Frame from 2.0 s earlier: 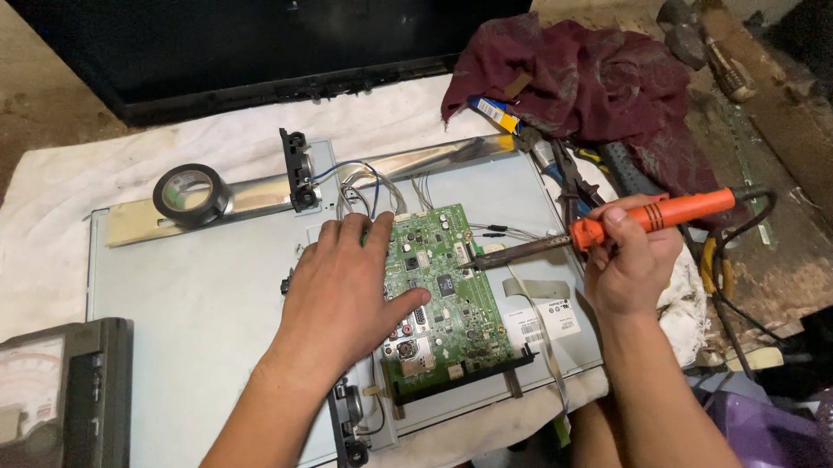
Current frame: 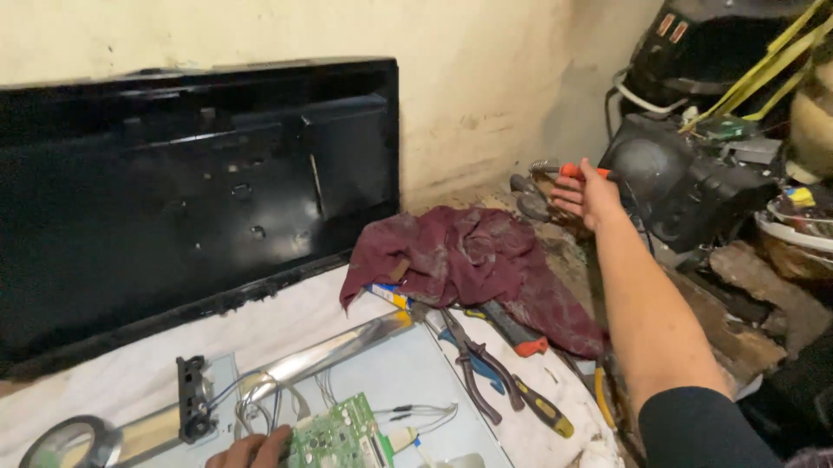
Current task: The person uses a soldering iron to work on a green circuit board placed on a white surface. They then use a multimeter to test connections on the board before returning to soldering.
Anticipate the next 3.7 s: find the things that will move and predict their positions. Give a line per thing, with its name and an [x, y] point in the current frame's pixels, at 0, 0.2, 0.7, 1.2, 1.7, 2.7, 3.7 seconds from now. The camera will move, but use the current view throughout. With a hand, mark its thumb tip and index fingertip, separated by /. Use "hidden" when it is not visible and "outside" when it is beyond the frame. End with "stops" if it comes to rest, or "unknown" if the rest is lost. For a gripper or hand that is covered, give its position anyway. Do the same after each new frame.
dark-handled needle-nose pliers: [474, 354] [474, 354] [474, 354] [526, 416] [522, 417] [540, 437] [533, 435]
left hand: [302, 455]/[292, 427] outside/[290, 414] outside/[259, 418] outside outside outside outside
right hand: [581, 160]/[569, 172] [546, 191]/[544, 208] [512, 343]/[527, 333] [533, 438]/[513, 419] [528, 435]/[511, 426] [544, 454]/[527, 448] [535, 453]/[522, 442]

